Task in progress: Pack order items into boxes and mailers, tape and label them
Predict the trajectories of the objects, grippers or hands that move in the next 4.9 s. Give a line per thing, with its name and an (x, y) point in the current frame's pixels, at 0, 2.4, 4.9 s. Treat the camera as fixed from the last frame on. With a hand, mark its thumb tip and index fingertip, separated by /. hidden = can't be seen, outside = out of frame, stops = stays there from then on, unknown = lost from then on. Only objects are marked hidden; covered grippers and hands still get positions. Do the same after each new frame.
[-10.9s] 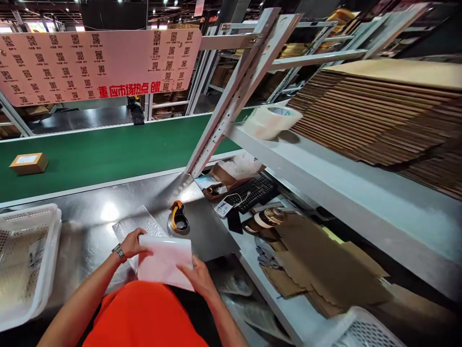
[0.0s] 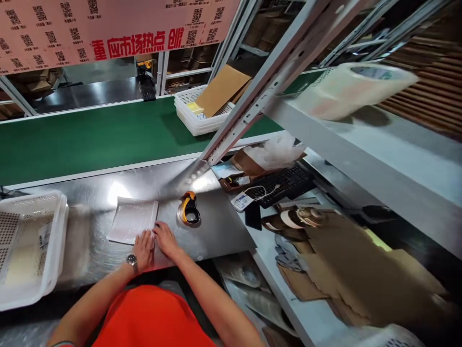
small white printed label: (43, 235) (41, 222) (271, 332)
left hand: (150, 252)/(152, 237) (42, 225)/(44, 220) (247, 323)/(227, 298)
right hand: (156, 235)/(150, 229) (164, 240)/(169, 237) unknown

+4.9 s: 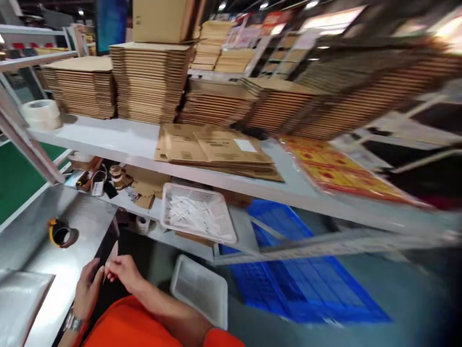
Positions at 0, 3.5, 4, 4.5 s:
pale pink flat booklet: (18, 304) (18, 312) (24, 307) (27, 306)
small white printed label: (113, 255) (20, 309) (31, 295) (28, 304)
left hand: (106, 267)/(99, 266) (14, 345)/outside (44, 298)/(31, 293) (58, 307)/(51, 296)

